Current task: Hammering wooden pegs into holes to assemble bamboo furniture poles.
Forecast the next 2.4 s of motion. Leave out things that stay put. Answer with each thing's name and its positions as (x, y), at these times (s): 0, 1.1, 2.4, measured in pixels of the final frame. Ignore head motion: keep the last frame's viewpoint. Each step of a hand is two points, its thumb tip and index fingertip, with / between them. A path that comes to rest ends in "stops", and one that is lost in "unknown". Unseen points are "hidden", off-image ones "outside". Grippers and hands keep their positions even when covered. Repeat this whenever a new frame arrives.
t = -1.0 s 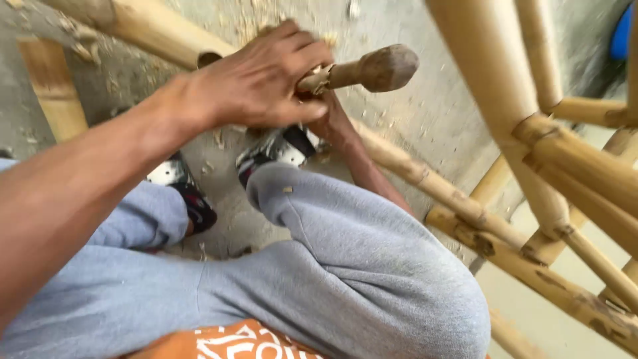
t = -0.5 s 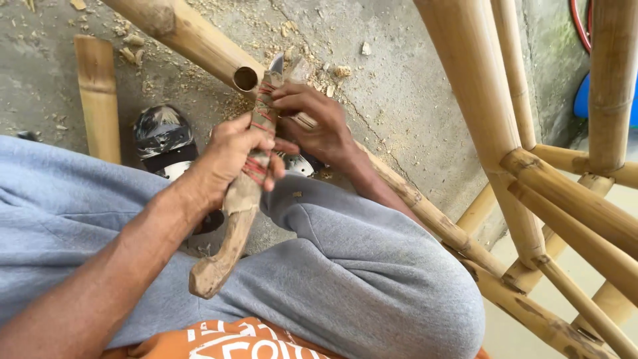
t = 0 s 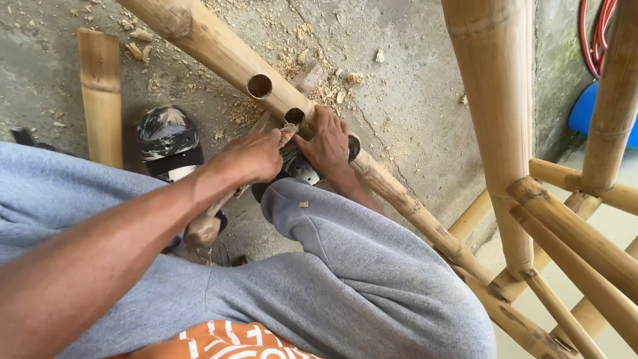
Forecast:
carving knife with wooden handle: (239, 177) (258, 180) (289, 194)
left hand: (274, 153)/(274, 132) (279, 160)/(279, 150) (303, 166)/(303, 167)
right hand: (291, 139)/(317, 106) (286, 128)/(313, 104) (278, 128)/(304, 103)

